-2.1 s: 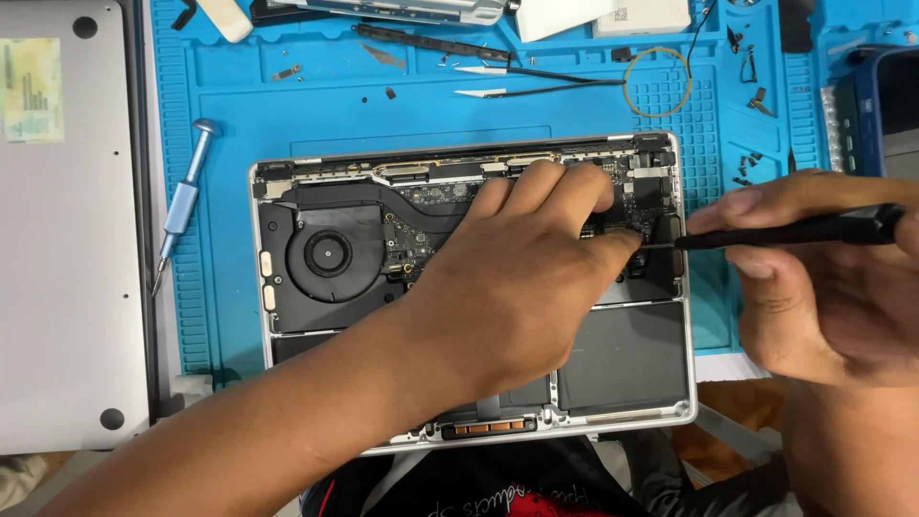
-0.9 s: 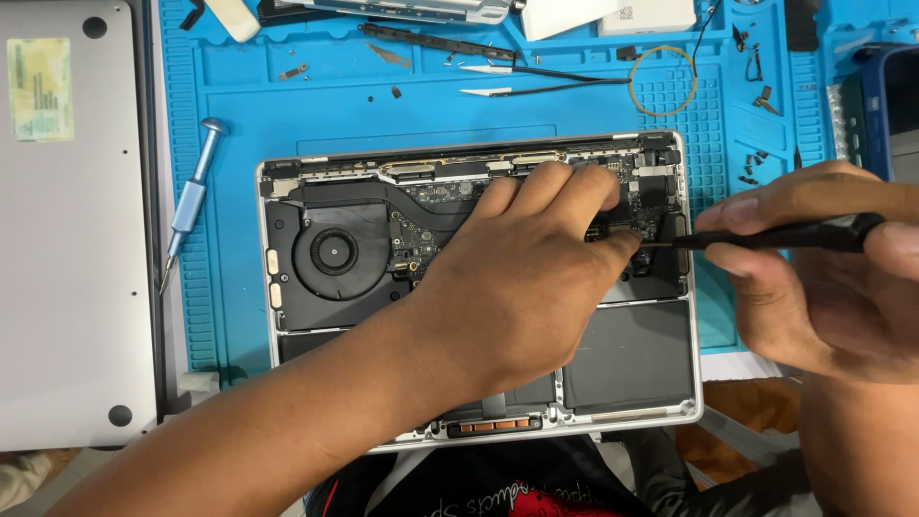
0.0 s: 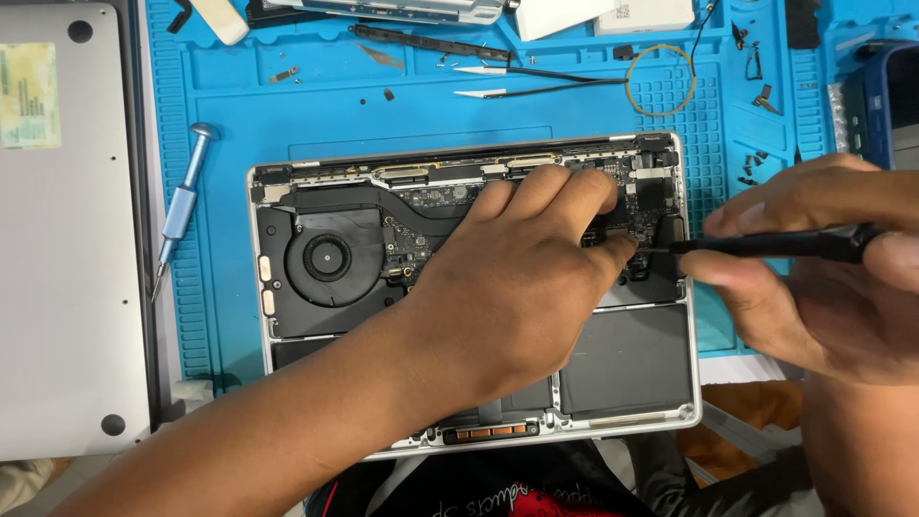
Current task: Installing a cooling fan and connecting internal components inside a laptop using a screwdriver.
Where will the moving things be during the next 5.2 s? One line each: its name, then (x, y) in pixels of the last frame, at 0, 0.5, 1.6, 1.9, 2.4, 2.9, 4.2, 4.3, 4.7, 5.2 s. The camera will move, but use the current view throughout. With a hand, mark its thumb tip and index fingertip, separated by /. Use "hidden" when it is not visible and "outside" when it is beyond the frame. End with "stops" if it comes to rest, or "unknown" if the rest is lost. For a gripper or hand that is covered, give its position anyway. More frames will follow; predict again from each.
black precision screwdriver: (768, 244) (773, 221) (751, 240) (758, 240) (753, 240) (757, 318) (691, 316) (696, 287) (678, 252) (664, 253)
left hand: (578, 280)/(627, 237) (573, 281)/(632, 224) (300, 111)/(310, 134) (313, 112)/(309, 122) (419, 243)/(391, 263) (459, 321)/(456, 321) (511, 321)/(482, 284) (519, 331)/(502, 258) (533, 322)/(516, 280) (532, 320)/(519, 277)
right hand: (698, 269)/(872, 250) (784, 248)/(829, 212) (744, 250)/(759, 214) (744, 248)/(752, 214) (768, 241)/(748, 231) (814, 302)/(757, 273) (653, 315)/(664, 291) (657, 292)/(672, 267) (651, 272)/(776, 248) (649, 278)/(756, 246)

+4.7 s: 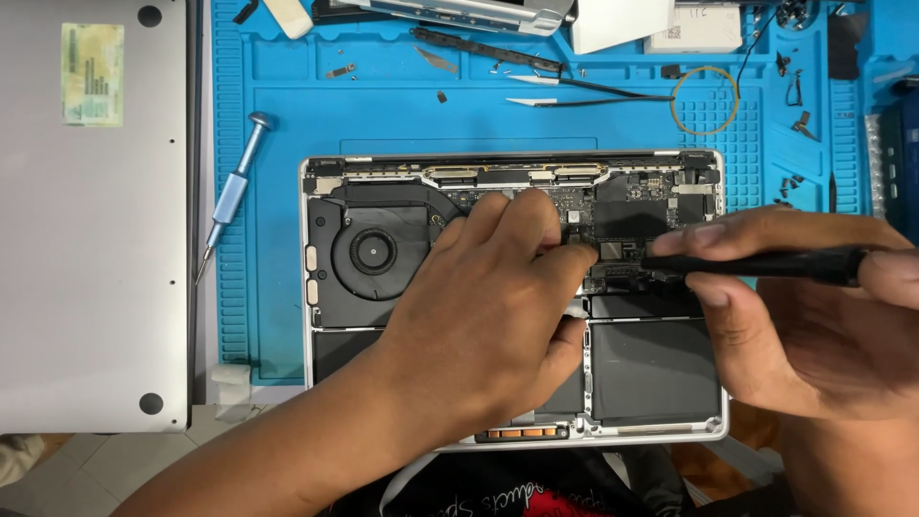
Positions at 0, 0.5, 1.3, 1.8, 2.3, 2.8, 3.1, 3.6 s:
black precision screwdriver: (747, 264) (731, 265) (707, 262) (707, 263) (710, 262) (699, 261) (713, 261) (710, 261)
left hand: (578, 326)/(563, 284) (577, 325)/(566, 282) (576, 326)/(563, 288) (576, 326)/(566, 287) (576, 324)/(565, 284) (499, 347)/(525, 299) (346, 306)/(352, 297) (336, 314)/(346, 308)
right hand: (705, 284)/(869, 264) (702, 289)/(848, 262) (653, 294)/(793, 243) (652, 294)/(788, 242) (662, 298)/(798, 263) (668, 300)/(775, 272) (669, 301)/(791, 260) (696, 297)/(785, 246)

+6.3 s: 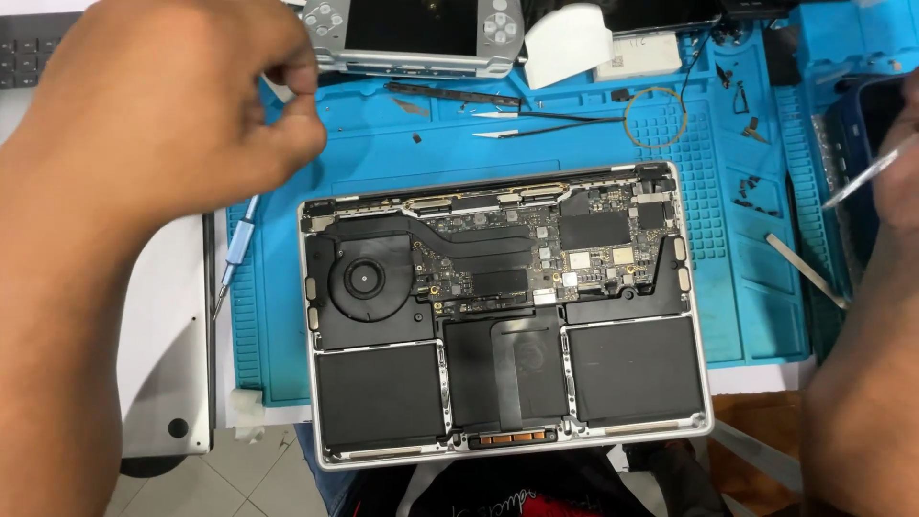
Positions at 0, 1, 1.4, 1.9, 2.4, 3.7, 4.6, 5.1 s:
black precision screwdriver: (887, 161) (854, 178) (812, 238) (823, 207) (835, 173) (800, 153) hidden hidden
small metal bracket: hidden hidden (833, 137) (779, 122) (723, 135) (692, 119) hidden hidden
left hand: (279, 123)/(284, 108) (737, 179)/(728, 222) (796, 163)/(789, 190) (766, 130)/(746, 165) (708, 138)/(700, 164) (555, 209)/(583, 217) (569, 284)/(584, 200) (533, 344)/(531, 316)
right hand: (917, 115)/(900, 95) (788, 215)/(745, 178) (857, 140)/(837, 115) (781, 138)/(788, 118) (720, 149)/(735, 138) (695, 131)/(708, 123) unknown

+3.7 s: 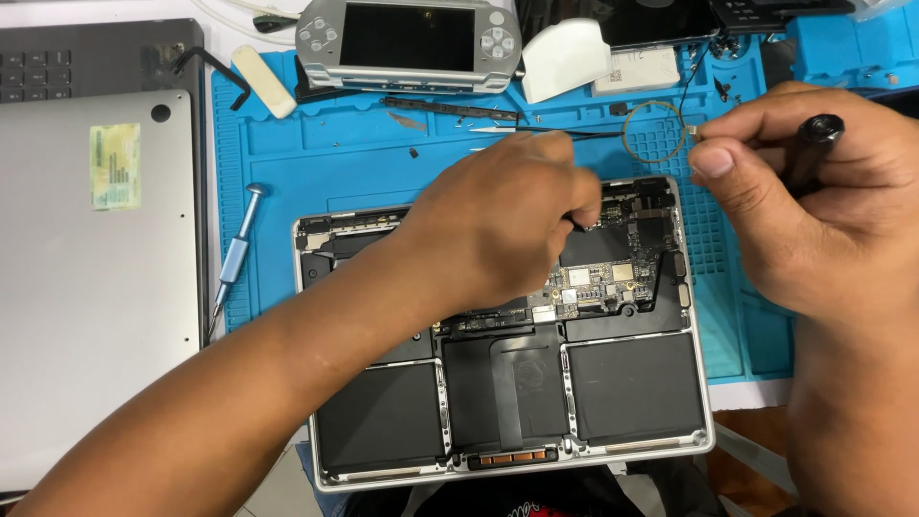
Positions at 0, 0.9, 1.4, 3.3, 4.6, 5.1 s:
black precision screwdriver: (804, 168) hidden hidden hidden (463, 321) (451, 244)
small metal bracket: (694, 132) hidden hidden (695, 145) (418, 346) (420, 282)
left hand: (554, 221)/(583, 228) (569, 299)/(584, 215) (533, 364)/(532, 334) (415, 365)/(405, 312) (384, 369)/(391, 357) (375, 328)/(378, 299)

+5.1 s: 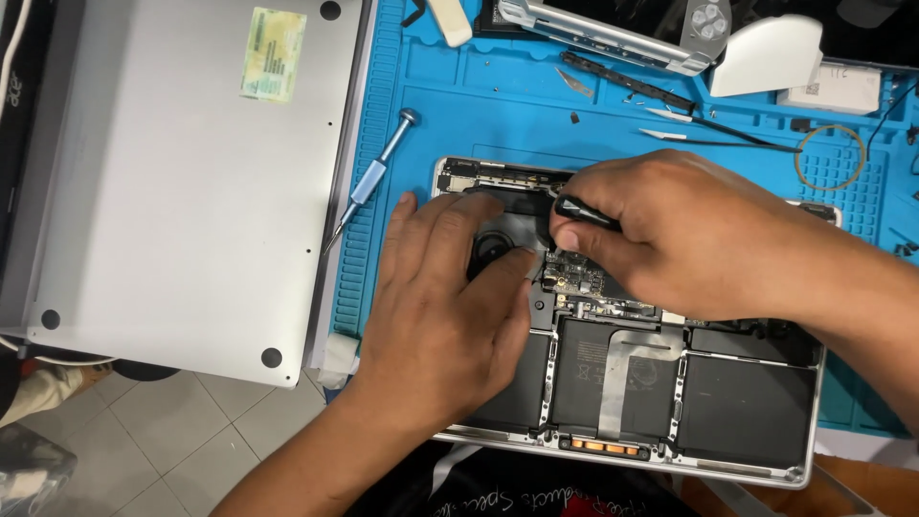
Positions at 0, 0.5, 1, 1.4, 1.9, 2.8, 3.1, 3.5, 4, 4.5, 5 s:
black precision screwdriver: (603, 218) (612, 209) (662, 247) (637, 250) (600, 286) (784, 167) (738, 164) (666, 175) (655, 182) (635, 187) (622, 190)
left hand: (525, 284)/(532, 256) (539, 272)/(528, 245) (555, 256)/(554, 245) (514, 248)/(518, 201) (488, 255)/(506, 205) (541, 293)/(555, 252) (551, 309)/(555, 248) (553, 310)/(564, 251) (539, 299)/(561, 252) (548, 290)/(557, 256) (626, 220)/(603, 212)
right hand: (555, 232)/(611, 251) (562, 227)/(583, 251) (596, 281)/(578, 243) (587, 247)/(582, 238) (565, 266)/(573, 248) (831, 138)/(759, 95) (684, 184)/(810, 14) (637, 206)/(688, 87) (635, 210)/(656, 87) (594, 208)/(613, 114) (636, 210)/(666, 178)

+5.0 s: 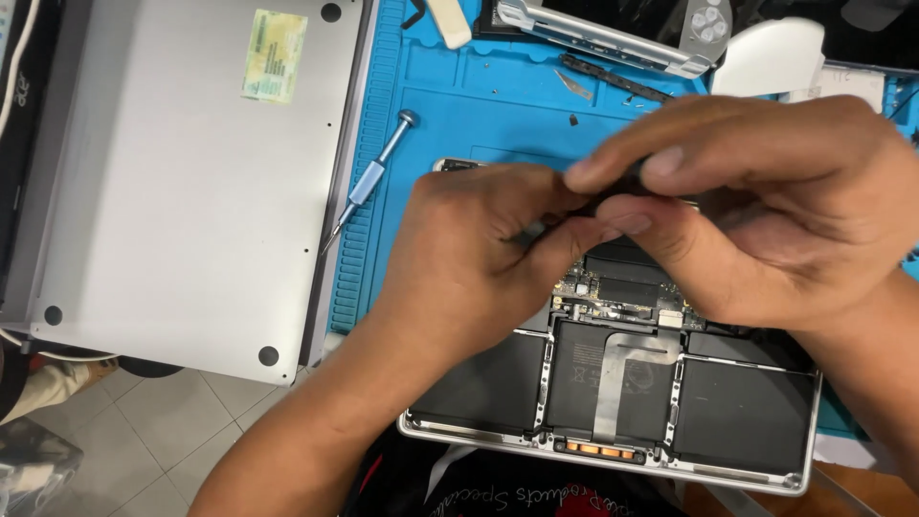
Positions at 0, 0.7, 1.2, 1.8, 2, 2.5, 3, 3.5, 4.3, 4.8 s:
black precision screwdriver: (610, 194) (593, 185) (599, 193) (642, 181) (645, 172) (674, 164) outside outside outside outside
left hand: (614, 223)/(594, 215) (584, 219)/(580, 234) (555, 262)/(544, 210) (535, 274)/(546, 251) (545, 287)/(554, 255) (546, 290)/(556, 255) (616, 263)/(660, 250) (726, 223)/(772, 236) (712, 276)/(737, 250) (715, 280)/(738, 252)
right hand: (625, 214)/(654, 182) (633, 185)/(632, 148) (573, 293)/(653, 171) (624, 230)/(757, 160) (642, 186)/(745, 144) (665, 177)/(802, 134) outside outside outside (908, 192)/outside

